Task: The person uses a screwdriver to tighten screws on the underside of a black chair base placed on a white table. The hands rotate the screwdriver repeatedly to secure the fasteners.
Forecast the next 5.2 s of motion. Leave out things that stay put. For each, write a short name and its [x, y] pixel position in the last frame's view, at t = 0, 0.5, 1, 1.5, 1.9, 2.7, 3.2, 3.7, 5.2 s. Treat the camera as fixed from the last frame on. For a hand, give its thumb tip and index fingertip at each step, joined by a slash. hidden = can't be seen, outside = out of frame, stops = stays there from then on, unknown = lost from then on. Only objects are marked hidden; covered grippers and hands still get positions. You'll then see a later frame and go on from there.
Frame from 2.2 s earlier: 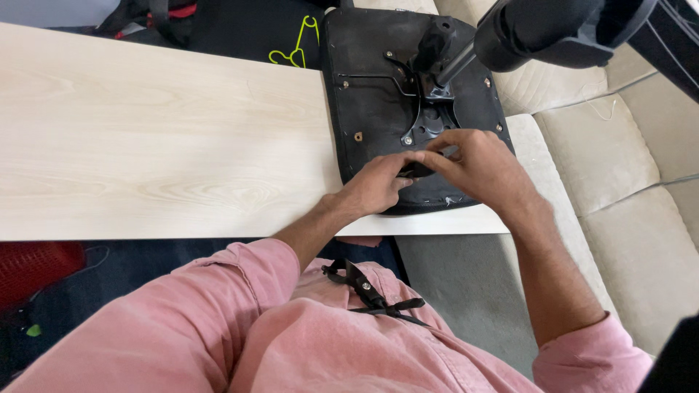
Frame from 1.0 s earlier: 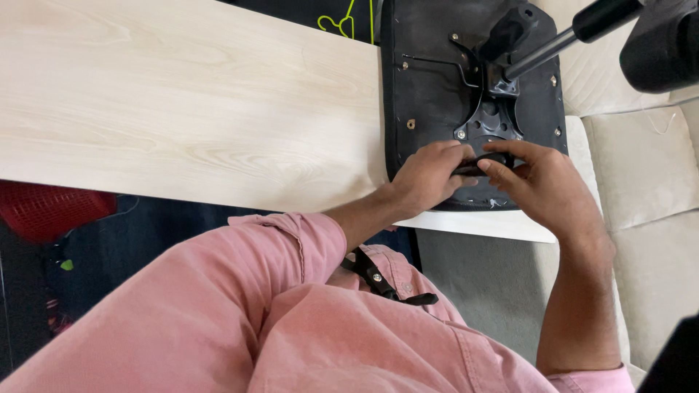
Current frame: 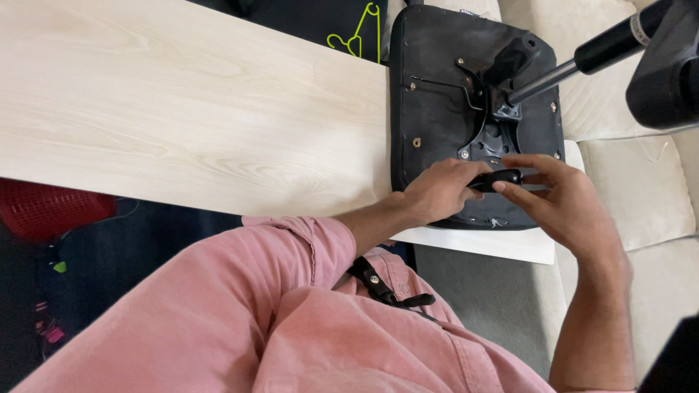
left hand: [484, 197]/[489, 177] [492, 199]/[495, 180] [498, 208]/[497, 170] [497, 205]/[487, 175] [492, 198]/[485, 176] [484, 206]/[477, 179] [481, 197]/[469, 177] [481, 187]/[481, 165] [478, 192]/[468, 174]
right hand: [500, 190]/[510, 165] [504, 187]/[508, 170] [506, 187]/[514, 173] [503, 186]/[513, 170] [505, 181]/[520, 166] [500, 180]/[519, 178] [499, 170]/[506, 162] [496, 174]/[500, 152] [492, 169]/[500, 154]

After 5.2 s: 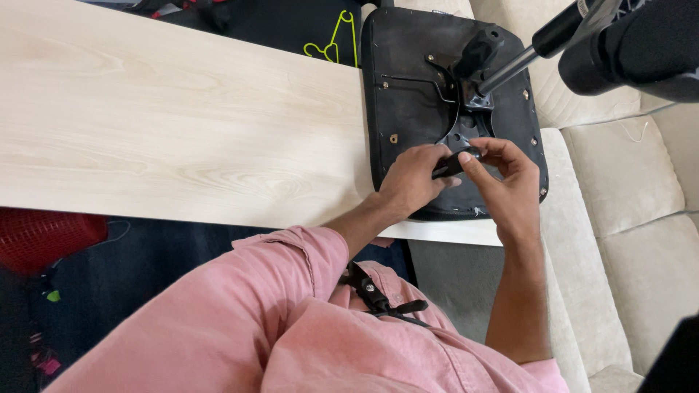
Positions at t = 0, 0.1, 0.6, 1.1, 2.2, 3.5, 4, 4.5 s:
left hand: [454, 183]/[444, 167] [456, 182]/[454, 166] [454, 186]/[454, 163] [461, 188]/[451, 162] [452, 184]/[454, 163] [447, 186]/[433, 164] [448, 182]/[430, 156] [446, 185]/[436, 159]

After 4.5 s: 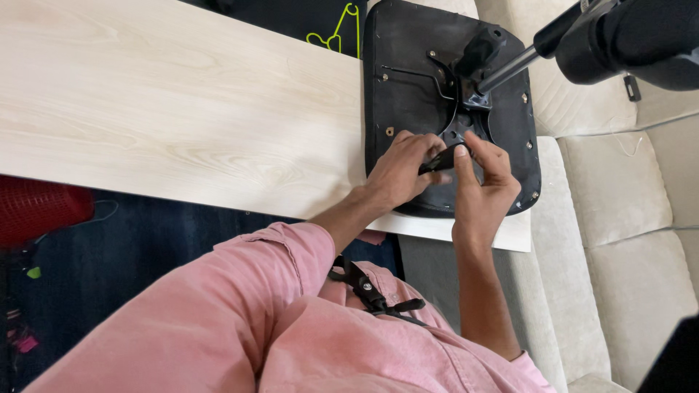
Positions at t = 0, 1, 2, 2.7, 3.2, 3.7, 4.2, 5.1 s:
right hand: [461, 151]/[467, 136] [471, 150]/[473, 134] [472, 154]/[482, 131] [467, 149]/[471, 133] [462, 153]/[471, 134] [459, 156]/[474, 140] [457, 149]/[475, 147] [457, 152]/[467, 132]

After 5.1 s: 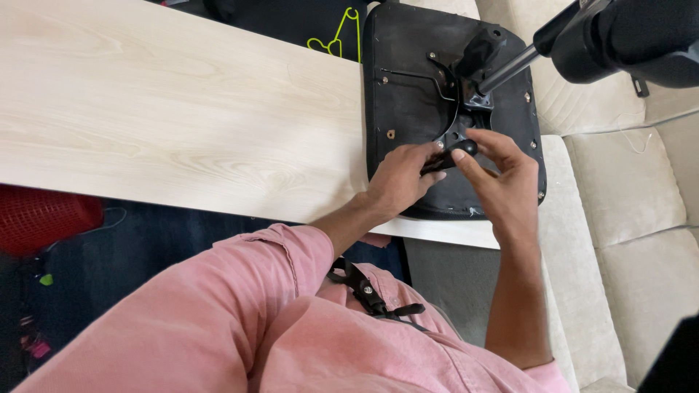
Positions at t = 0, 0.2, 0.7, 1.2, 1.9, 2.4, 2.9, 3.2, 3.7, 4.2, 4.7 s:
black-handled screwdriver: [441, 160] [444, 161] [442, 166] [443, 166] [443, 166] [443, 164] [447, 165] [447, 166] [447, 165] [453, 168] [449, 156]
left hand: [444, 176]/[439, 157] [443, 179]/[441, 149] [450, 183]/[439, 161] [445, 178]/[441, 163] [448, 186]/[441, 164] [446, 180]/[436, 166] [447, 179]/[456, 156] [447, 184]/[438, 166] [447, 179]/[446, 160] [452, 183]/[451, 167] [450, 174]/[446, 161]
right hand: [455, 154]/[464, 133] [460, 157]/[471, 142] [458, 150]/[469, 149] [459, 152]/[467, 146] [459, 157]/[467, 146] [460, 153]/[466, 147] [464, 148]/[468, 132] [458, 141]/[464, 141] [454, 147]/[463, 147] [461, 147]/[468, 149] [461, 158]/[468, 132]

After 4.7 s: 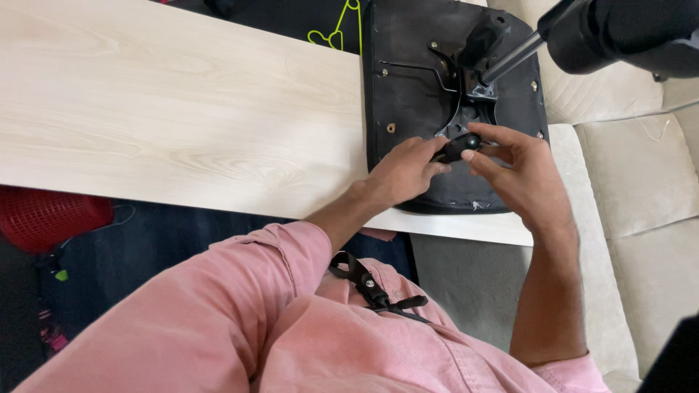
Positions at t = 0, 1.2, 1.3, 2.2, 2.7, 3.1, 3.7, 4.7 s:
left hand: [452, 169]/[448, 156] [460, 185]/[456, 151] [454, 181]/[443, 163] [442, 177]/[430, 155] [454, 184]/[450, 148] [453, 178]/[447, 152] [450, 185]/[440, 157] [447, 177]/[443, 153]
right hand: [461, 154]/[469, 126] [458, 158]/[459, 143] [468, 144]/[479, 147] [459, 153]/[473, 141] [456, 161]/[436, 140] [444, 163]/[430, 138] [457, 167]/[428, 143] [467, 139]/[481, 140]

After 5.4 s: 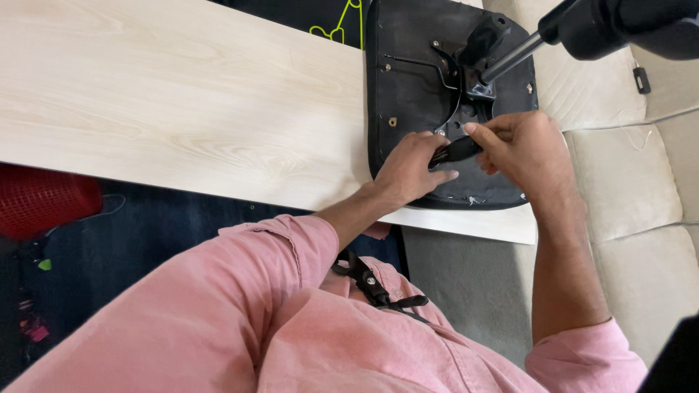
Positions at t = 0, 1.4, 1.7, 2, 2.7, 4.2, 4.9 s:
black-handled screwdriver: [449, 153] [440, 171] [435, 166] [434, 165] [436, 165] [435, 163] [444, 160]
left hand: [454, 173]/[448, 145] [401, 181]/[399, 184] [397, 182]/[395, 188] [394, 183]/[397, 186] [405, 186]/[398, 189] [447, 185]/[420, 161] [454, 184]/[444, 155]
right hand: [473, 134]/[484, 140] [449, 146]/[470, 166] [450, 174]/[445, 137] [461, 166]/[449, 145] [448, 137]/[479, 178] [456, 164]/[445, 146] [464, 149]/[472, 139]

